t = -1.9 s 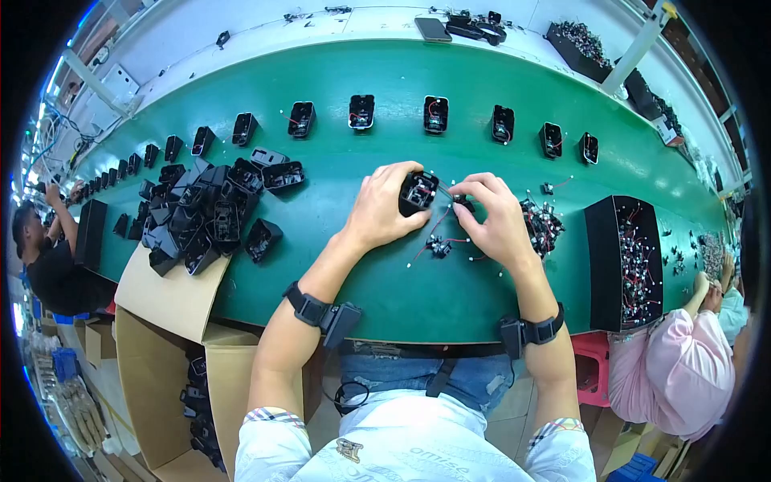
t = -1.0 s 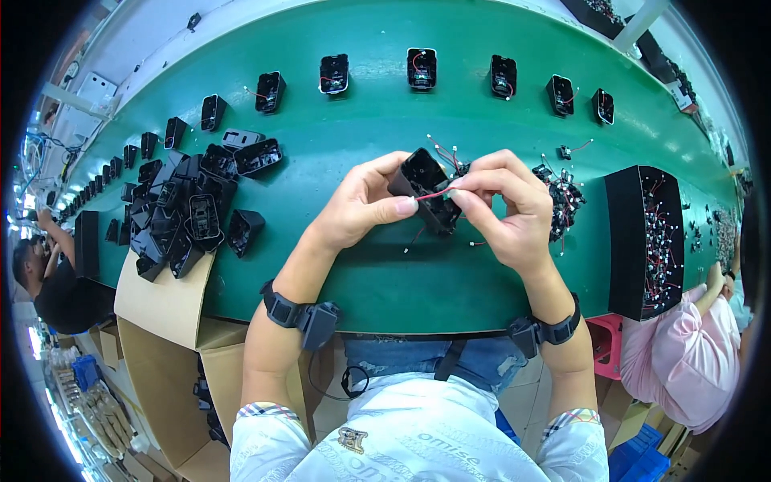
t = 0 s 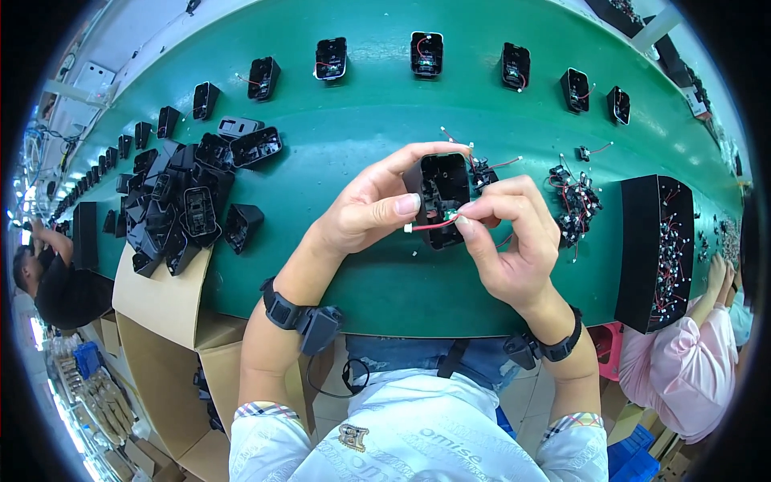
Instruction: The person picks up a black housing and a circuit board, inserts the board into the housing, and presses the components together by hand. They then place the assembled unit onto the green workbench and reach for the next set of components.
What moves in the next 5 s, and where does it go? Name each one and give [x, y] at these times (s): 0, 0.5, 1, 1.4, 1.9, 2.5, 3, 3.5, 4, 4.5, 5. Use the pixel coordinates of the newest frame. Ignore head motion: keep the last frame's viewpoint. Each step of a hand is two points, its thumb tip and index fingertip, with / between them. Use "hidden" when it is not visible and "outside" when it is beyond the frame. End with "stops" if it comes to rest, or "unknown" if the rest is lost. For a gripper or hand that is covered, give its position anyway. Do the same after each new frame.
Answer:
black plastic housing: [442, 199] [442, 193] [446, 197] [553, 68] [641, 101] [637, 115] [630, 118] stops
black plastic housing: [255, 146] [255, 146] [255, 146] [255, 146] [255, 146] [255, 146] [255, 146] [312, 150] [378, 159] [397, 147] [384, 138]
tangled bunch of wired circuit boards: [482, 174] [482, 174] [482, 174] [482, 174] [482, 174] [482, 174] [482, 174] [482, 174] [498, 167] [460, 163] [479, 164]
left hand: [415, 201]/[458, 149] [429, 188]/[459, 157] [419, 191]/[453, 131] [393, 147]/[396, 118] [413, 157]/[414, 137] [415, 161]/[415, 141] [421, 171]/[420, 144] [304, 117]/[277, 88] [387, 174]/[389, 122] [405, 178]/[396, 99] [396, 172]/[384, 101]
right hand: [458, 217]/[469, 208] [453, 217]/[454, 202] [445, 242]/[447, 201] [552, 114]/[558, 84] [636, 115]/[645, 83] [640, 139]/[639, 100] [644, 144]/[643, 90] [491, 169]/[496, 128] [466, 168]/[467, 155] [469, 156]/[467, 146] [513, 138]/[510, 111]

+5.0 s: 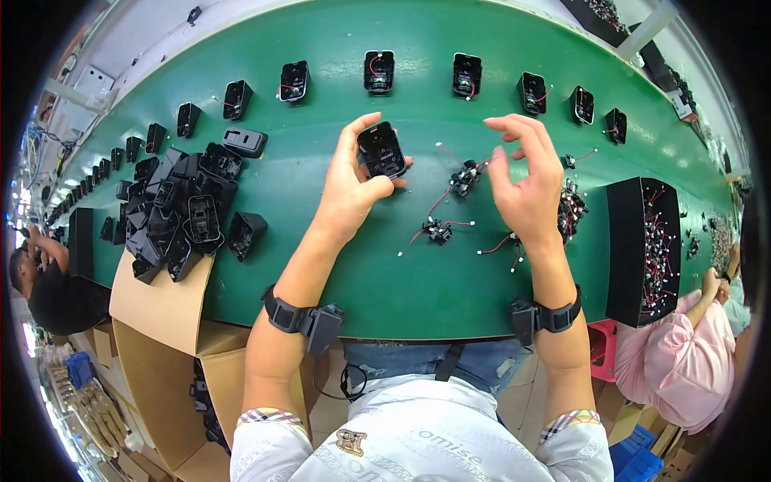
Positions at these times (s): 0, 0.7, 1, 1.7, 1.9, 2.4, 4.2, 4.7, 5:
black plastic housing: [381, 151] [390, 156] [394, 161] [406, 168] [403, 167] [404, 169] [415, 171] [415, 171] [417, 177]
small circuit board with red wire: [436, 230] [436, 220] [466, 185] [441, 175] [439, 176] [434, 182] [424, 183] [420, 183] [425, 190]
left hand: [392, 183]/[380, 116] [392, 191]/[391, 122] [397, 198]/[397, 123] [410, 209]/[411, 121] [409, 209]/[409, 122] [409, 206]/[410, 124] [417, 206]/[418, 126] [420, 205]/[416, 129] [422, 212]/[421, 134]
right hand: [500, 149]/[497, 123] [446, 234]/[452, 210] [466, 200]/[463, 178] [453, 179]/[451, 157] [452, 180]/[449, 162] [449, 185]/[450, 173] [434, 191]/[443, 194] [439, 198]/[433, 176] [437, 195]/[436, 183]

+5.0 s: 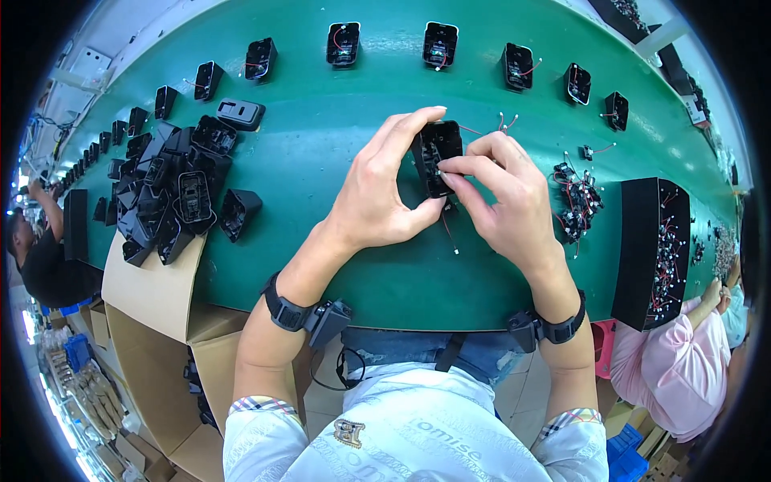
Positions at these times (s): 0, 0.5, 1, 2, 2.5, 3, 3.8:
black plastic housing: [437, 158] [436, 168] [436, 167] [438, 158] [436, 162] [447, 162] [620, 113]
small circuit board with red wire: [441, 172] [443, 185] [446, 187] [433, 179] hidden hidden hidden
left hand: [435, 195]/[440, 110] [435, 212]/[450, 113] [431, 211]/[451, 121] [430, 212]/[439, 102] [450, 209]/[442, 102] [470, 207]/[433, 120] [425, 167]/[424, 144]
right hand: [453, 178]/[453, 165] [457, 190]/[460, 179] [459, 188]/[463, 178] [452, 213]/[445, 172] [461, 207]/[459, 185] [483, 175]/[468, 177] [621, 135]/[626, 122]

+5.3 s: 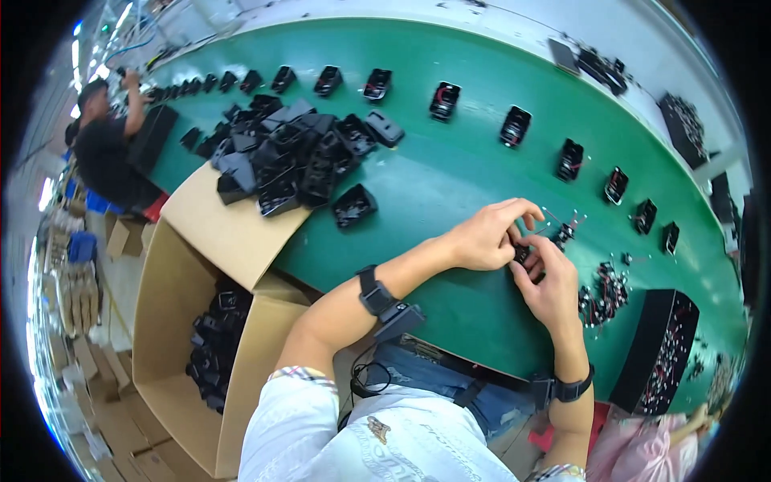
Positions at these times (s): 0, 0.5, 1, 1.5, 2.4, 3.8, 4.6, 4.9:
black plastic housing: [354, 206] [395, 218] [434, 231] [445, 272] [540, 230] [526, 233] stops
small circuit board with red wire: [523, 253] [522, 254] [516, 249] [510, 253] [568, 239] [529, 246] stops
left hand: [508, 245]/[539, 221] [388, 209]/[389, 182] [440, 245]/[437, 196] [436, 287]/[458, 253] [530, 264]/[548, 198] [522, 260]/[541, 204] stops
right hand: [516, 266]/[527, 241] [529, 259]/[528, 245] [527, 251]/[532, 249] [507, 268]/[513, 266] [562, 243]/[558, 242] [537, 254]/[545, 247] [547, 248]/[541, 235] [539, 250]/[537, 242]

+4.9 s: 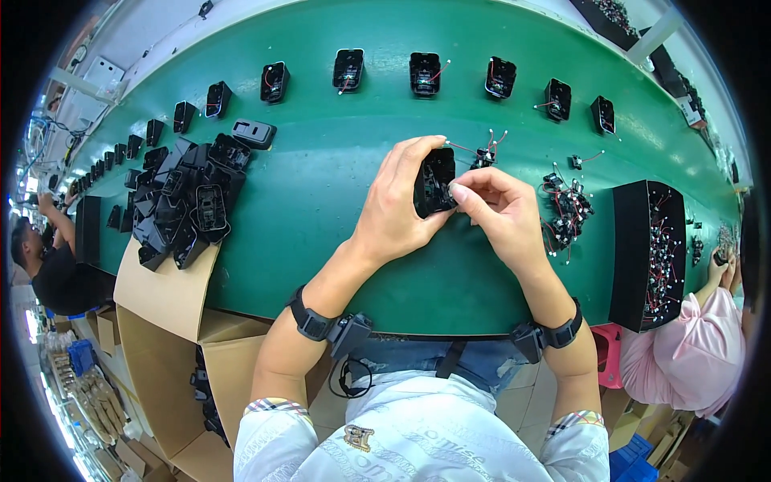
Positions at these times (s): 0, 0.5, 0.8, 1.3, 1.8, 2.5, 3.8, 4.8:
black plastic housing: [435, 182] [436, 183] [438, 185] [444, 194] [441, 179] [446, 194] stops
left hand: [447, 205]/[442, 138] [452, 212]/[442, 133] [452, 216]/[447, 137] [448, 223]/[461, 143] [460, 217]/[440, 135] [467, 225]/[454, 140] [465, 213]/[454, 161] [464, 214]/[456, 162]
right hand: [455, 192]/[453, 184] [458, 198]/[461, 186] [464, 199]/[464, 191] [458, 211]/[458, 200] [472, 208]/[477, 177] [466, 217]/[465, 210] [463, 198]/[462, 167] [462, 196]/[464, 160]

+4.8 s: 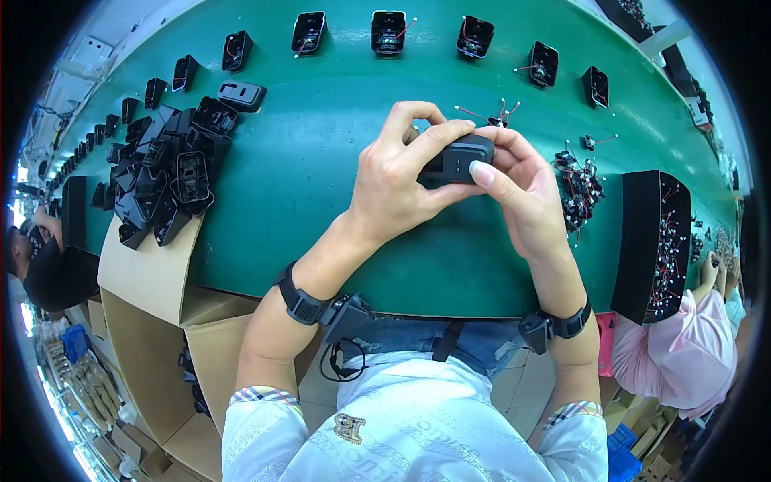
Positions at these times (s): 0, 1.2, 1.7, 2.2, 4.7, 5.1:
black plastic housing: [458, 160] [467, 156] [629, 98] [640, 112] [635, 98] [635, 98]
black plastic housing: [242, 95] [242, 95] [242, 95] [242, 95] [242, 95] [283, 94]
tangled bunch of wired circuit boards: [498, 122] [498, 122] [498, 122] [498, 122] [445, 185] [440, 186]
left hand: [473, 186]/[468, 128] [459, 177]/[476, 133] [459, 170]/[450, 108] [451, 164]/[441, 113] [297, 101]/[262, 84] [315, 101]/[283, 95]
right hand: [475, 166]/[476, 128] [465, 192]/[475, 114] [612, 124]/[615, 72] [629, 130]/[633, 91] [425, 191]/[432, 166] [422, 197]/[429, 170]

